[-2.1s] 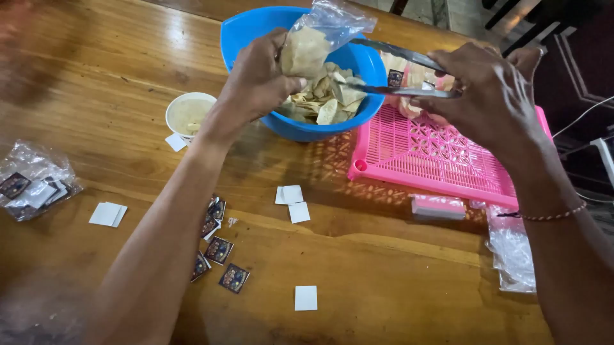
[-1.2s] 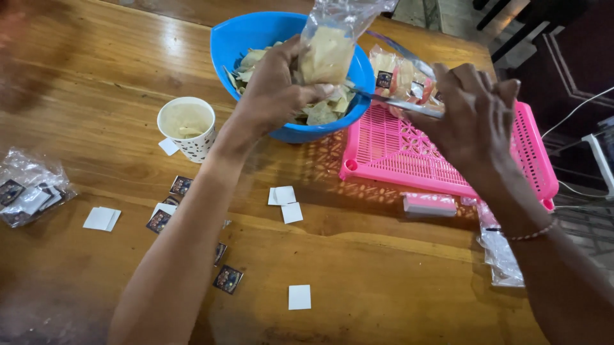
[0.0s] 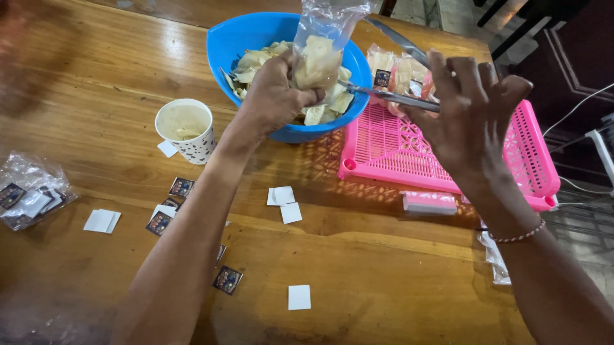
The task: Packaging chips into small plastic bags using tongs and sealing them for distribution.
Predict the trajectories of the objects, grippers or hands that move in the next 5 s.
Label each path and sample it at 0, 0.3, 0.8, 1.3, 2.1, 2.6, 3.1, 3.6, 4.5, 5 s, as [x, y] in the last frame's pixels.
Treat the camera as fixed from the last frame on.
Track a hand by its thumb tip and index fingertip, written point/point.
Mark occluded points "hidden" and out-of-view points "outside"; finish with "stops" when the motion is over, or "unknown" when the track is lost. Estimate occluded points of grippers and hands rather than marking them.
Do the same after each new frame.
clear plastic bag of chips: [323, 48] [322, 49] [332, 61] [335, 76] [336, 50] [327, 49] [328, 48] [332, 50] [336, 53] [335, 55]
metal tongs: [401, 75] [414, 69] [473, 27] [456, 50] [500, 4] [442, 32] [454, 16] [469, 27] [478, 23] [508, 4]
left hand: [332, 97]/[318, 68] [326, 95]/[317, 67] [324, 99]/[315, 61] [315, 103]/[310, 62] [326, 99]/[310, 59] [327, 90]/[314, 64] [329, 94]/[317, 67] [332, 96]/[322, 73] [329, 98]/[312, 70] [330, 101]/[314, 61]
right hand: [399, 108]/[433, 55] [415, 109]/[447, 60] [483, 56]/[503, 16] [483, 75]/[478, 43] outside/[512, 6] [448, 60]/[475, 8] [470, 46]/[499, 0] [498, 51]/[511, 2] [499, 50]/[511, 10] [500, 13]/[540, 35]

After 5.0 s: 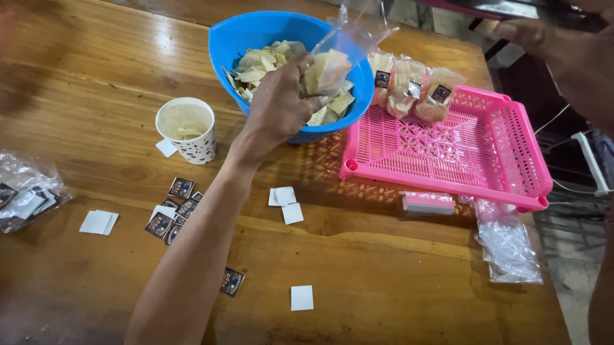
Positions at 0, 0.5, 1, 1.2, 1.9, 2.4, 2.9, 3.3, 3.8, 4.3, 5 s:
clear plastic bag of chips: [338, 56] [335, 54] [336, 54] [330, 52] [311, 40] [299, 38] [307, 41] stops
metal tongs: [508, 9] [471, 30] [479, 29] [480, 39] [405, 98] [403, 89] [365, 91] [369, 87] [378, 90] [386, 91] [498, 13]
left hand: [333, 101]/[316, 61] [332, 99]/[313, 61] [331, 99]/[313, 62] [332, 97]/[319, 63] [329, 78]/[313, 49] [311, 66]/[299, 39] [316, 70]/[305, 48] [315, 70]/[304, 47] [317, 70]/[304, 45] [317, 71]/[302, 45] [315, 74]/[301, 51]
right hand: [501, 17]/[540, 40] [486, 64]/[486, 57] [495, 57]/[505, 38] [481, 69]/[485, 49] [413, 134]/[427, 109] [410, 113]/[422, 74] [390, 96]/[385, 67] [386, 95]/[392, 85] [400, 95]/[399, 85] [413, 96]/[410, 86] [504, 37]/[500, 41]

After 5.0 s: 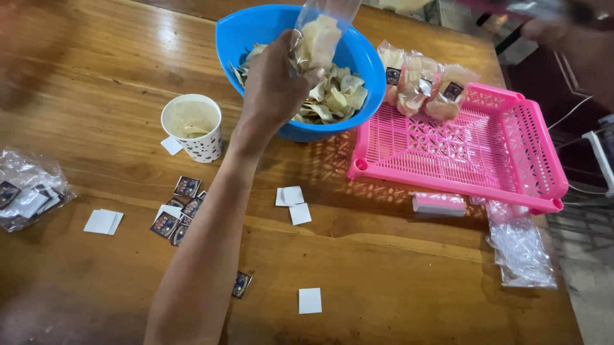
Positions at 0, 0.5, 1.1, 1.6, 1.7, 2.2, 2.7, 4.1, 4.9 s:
clear plastic bag of chips: [321, 34] [329, 37] [332, 39] [339, 43] [339, 45] [330, 33] [335, 38] [340, 39] [326, 33]
metal tongs: [518, 7] [496, 9] [452, 14] [441, 14] [437, 14] [493, 10] [488, 34] [488, 28] [501, 24]
left hand: [326, 71]/[312, 46] [324, 76]/[307, 46] [323, 81]/[308, 43] [327, 86]/[319, 37] [325, 85]/[322, 34] [336, 75]/[323, 30] [340, 78]/[327, 39] [337, 81]/[326, 50] [331, 69]/[318, 32]

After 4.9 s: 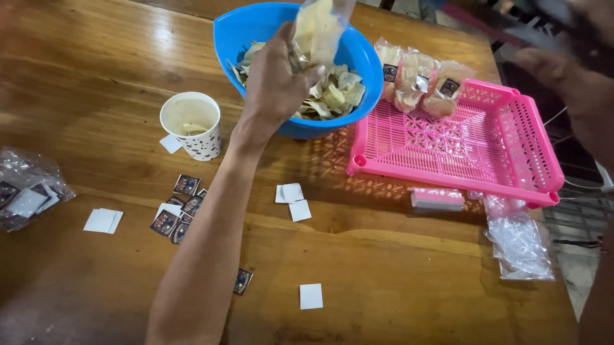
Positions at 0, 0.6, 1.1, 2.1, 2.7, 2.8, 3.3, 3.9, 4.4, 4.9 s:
clear plastic bag of chips: [321, 32] [309, 32] [313, 34] [322, 41] [329, 41] [330, 41] [329, 39] [314, 33] [309, 34] [309, 36]
metal tongs: [494, 21] [394, 85] [373, 98] [444, 24] [460, 10] [454, 14] [470, 21] [425, 58] [369, 92] [366, 89]
left hand: [327, 68]/[313, 31] [320, 57]/[304, 20] [323, 61]/[308, 23] [328, 78]/[316, 39] [336, 81]/[325, 47] [336, 80]/[325, 44] [337, 79]/[325, 41] [332, 64]/[318, 33] [326, 59]/[312, 26] [325, 59]/[312, 24]
right hand: [526, 64]/[523, 49] [402, 100]/[422, 81] [381, 110]/[393, 91] [467, 54]/[478, 36] [459, 15]/[463, 23] [454, 27]/[457, 15] [468, 38]/[472, 26] [436, 93]/[462, 53] [378, 108]/[390, 80] [376, 105]/[392, 88]

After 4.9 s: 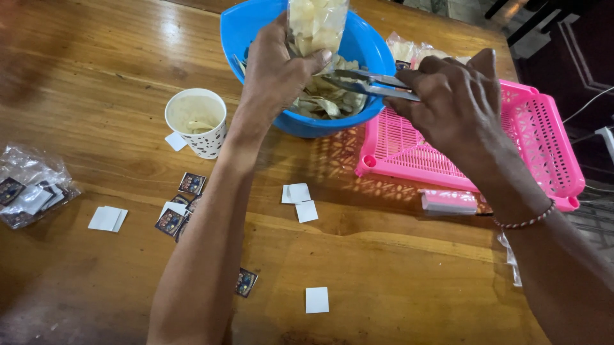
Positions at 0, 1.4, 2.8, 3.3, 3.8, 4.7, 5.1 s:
clear plastic bag of chips: [317, 29] [314, 26] [314, 28] [313, 27] [332, 25] [358, 52] [361, 53]
metal tongs: [374, 84] [391, 79] [387, 89] [422, 76] [437, 67] [478, 45] [464, 52]
left hand: [333, 52]/[320, 16] [329, 52]/[318, 21] [327, 54]/[316, 24] [323, 54]/[316, 19] [301, 61]/[303, 25] [305, 79]/[325, 43] [332, 84]/[344, 46]
right hand: [385, 101]/[401, 84] [410, 97]/[422, 81] [401, 94]/[408, 81] [446, 92]/[455, 81] unknown

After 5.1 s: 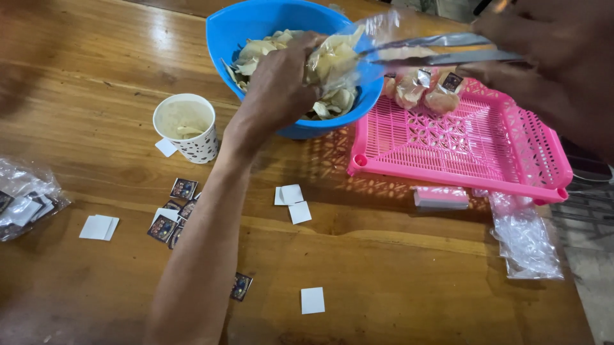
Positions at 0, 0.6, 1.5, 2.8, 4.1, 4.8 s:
clear plastic bag of chips: [347, 54] [319, 30] [302, 33] [311, 25] [314, 34] [319, 36]
metal tongs: [446, 50] [511, 7] [383, 90] [532, 6] [463, 26] [346, 80]
left hand: [320, 85]/[330, 47] [330, 64]/[317, 21] [314, 33]/outside [326, 49]/[309, 14] [323, 34]/[319, 12] [325, 29]/[322, 11]
right hand: [465, 68]/[470, 45] [511, 46]/[510, 49] [392, 112]/[403, 76] [534, 38]/[542, 16] [464, 64]/[471, 46] [335, 100]/[372, 71]

